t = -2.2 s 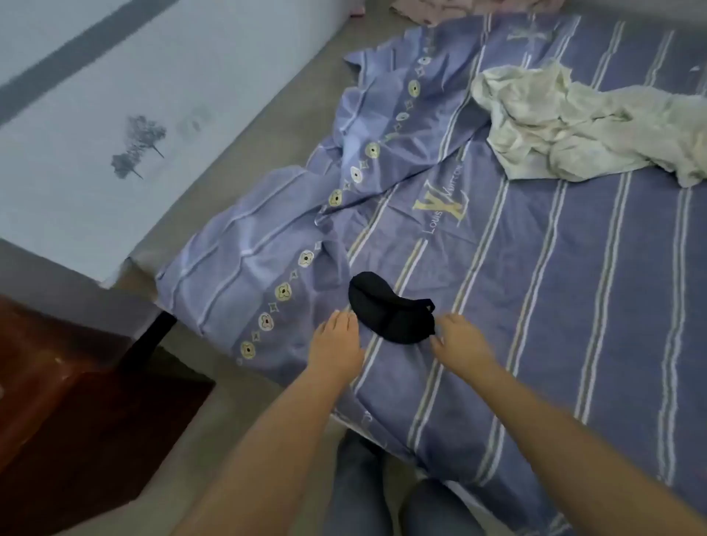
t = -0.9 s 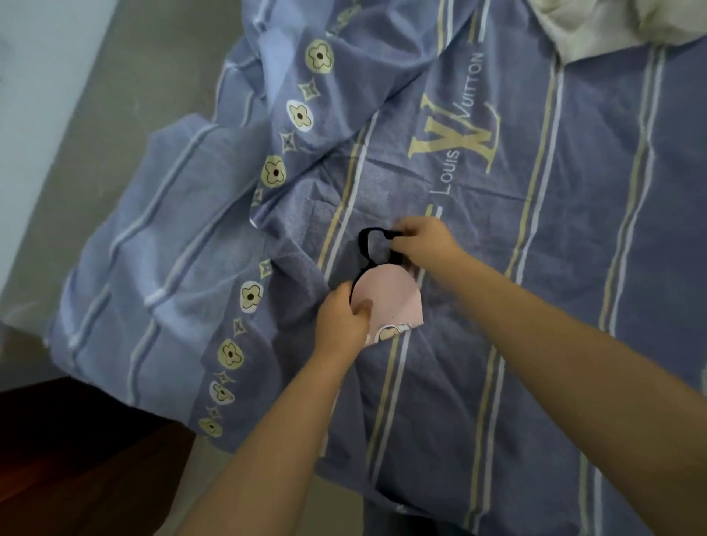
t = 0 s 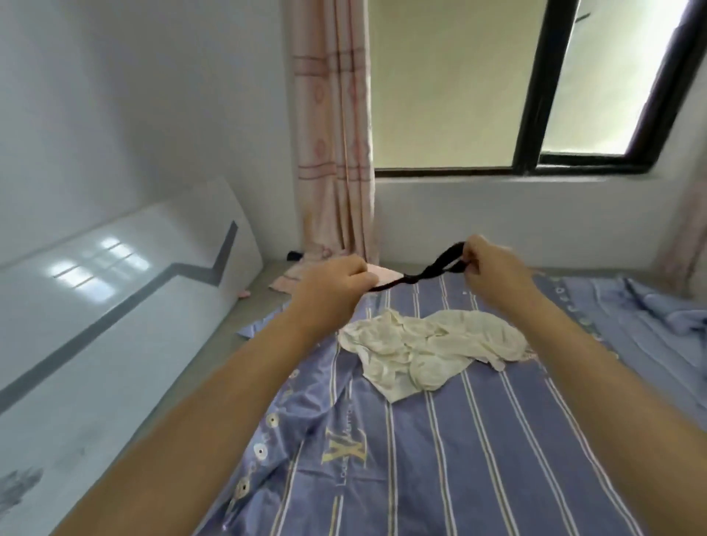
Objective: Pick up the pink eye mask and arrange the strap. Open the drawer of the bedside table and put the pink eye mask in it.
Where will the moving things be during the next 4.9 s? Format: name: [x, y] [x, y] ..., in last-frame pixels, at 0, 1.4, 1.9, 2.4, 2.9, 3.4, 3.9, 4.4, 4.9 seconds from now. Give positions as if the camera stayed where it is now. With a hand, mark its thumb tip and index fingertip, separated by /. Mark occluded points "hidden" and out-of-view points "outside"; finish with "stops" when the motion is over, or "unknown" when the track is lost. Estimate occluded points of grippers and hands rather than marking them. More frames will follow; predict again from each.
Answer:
pink eye mask with black back and strap: [379, 275] [393, 320] [404, 357] [409, 377] [428, 392] [369, 370] outside hidden hidden
left hand: [350, 296]/[361, 292] [367, 304]/[381, 297] [396, 345]/[400, 323] [391, 336]/[384, 347] [419, 371]/[421, 360] [335, 368]/[344, 370] outside unknown
right hand: [475, 263]/[466, 263] [430, 337]/[421, 335] [434, 344]/[423, 347] [419, 337]/[425, 337] [427, 344]/[431, 343] [382, 340]/[391, 357] outside outside outside

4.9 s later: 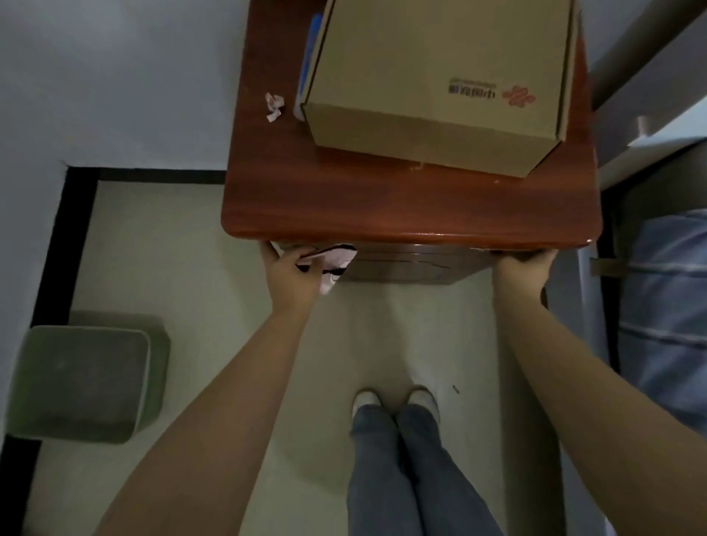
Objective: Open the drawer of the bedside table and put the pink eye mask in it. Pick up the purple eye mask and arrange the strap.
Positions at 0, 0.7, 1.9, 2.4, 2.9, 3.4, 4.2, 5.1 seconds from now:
pink eye mask with black back and strap: [331, 265] [323, 260] hidden [318, 260] [318, 260] hidden hidden hidden
red-brown wooden drawer: [403, 253] [396, 253] [406, 287] [410, 285] [410, 285] hidden hidden hidden
right hand: [493, 245]/[545, 228] [498, 245]/[548, 223] [408, 317]/[402, 293] [432, 335]/[431, 287] unknown

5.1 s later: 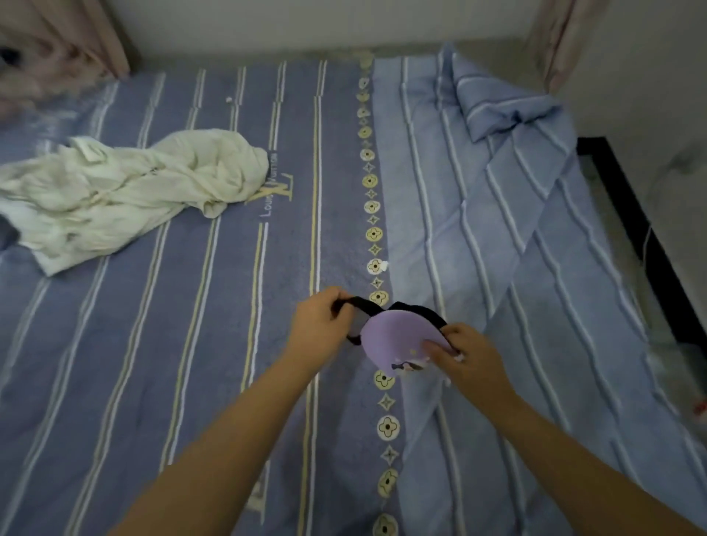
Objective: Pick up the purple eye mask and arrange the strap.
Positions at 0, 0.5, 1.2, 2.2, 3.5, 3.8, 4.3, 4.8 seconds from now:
purple eye mask with black back and strap: [400, 338] [567, 308] hidden hidden hidden hidden outside hidden
left hand: [342, 303]/[355, 311] [332, 251]/[317, 248] unknown
right hand: [422, 345]/[433, 355] [643, 256]/outside unknown

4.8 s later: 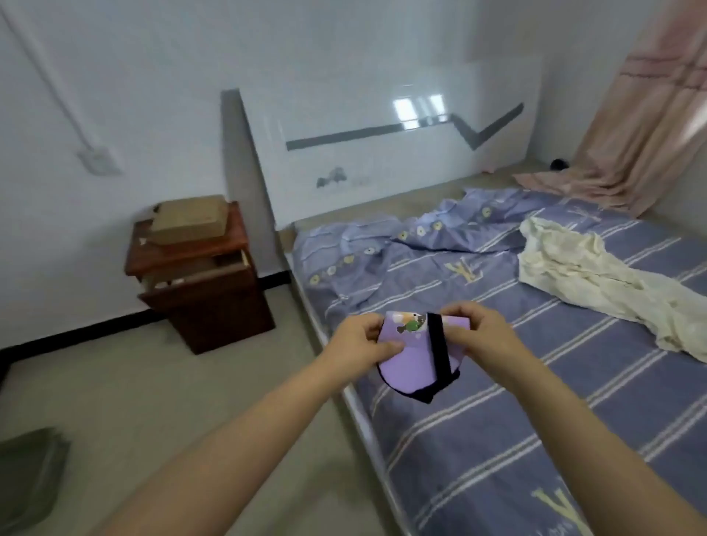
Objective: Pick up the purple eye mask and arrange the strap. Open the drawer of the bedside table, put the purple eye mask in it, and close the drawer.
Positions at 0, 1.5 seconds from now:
purple eye mask with black back and strap: [420, 354] [180, 274]
red-brown wooden drawer: [199, 282] [179, 267]
left hand: [394, 349]/[399, 335] [151, 301]/[145, 278]
right hand: [433, 325]/[435, 324] [189, 285]/[193, 276]

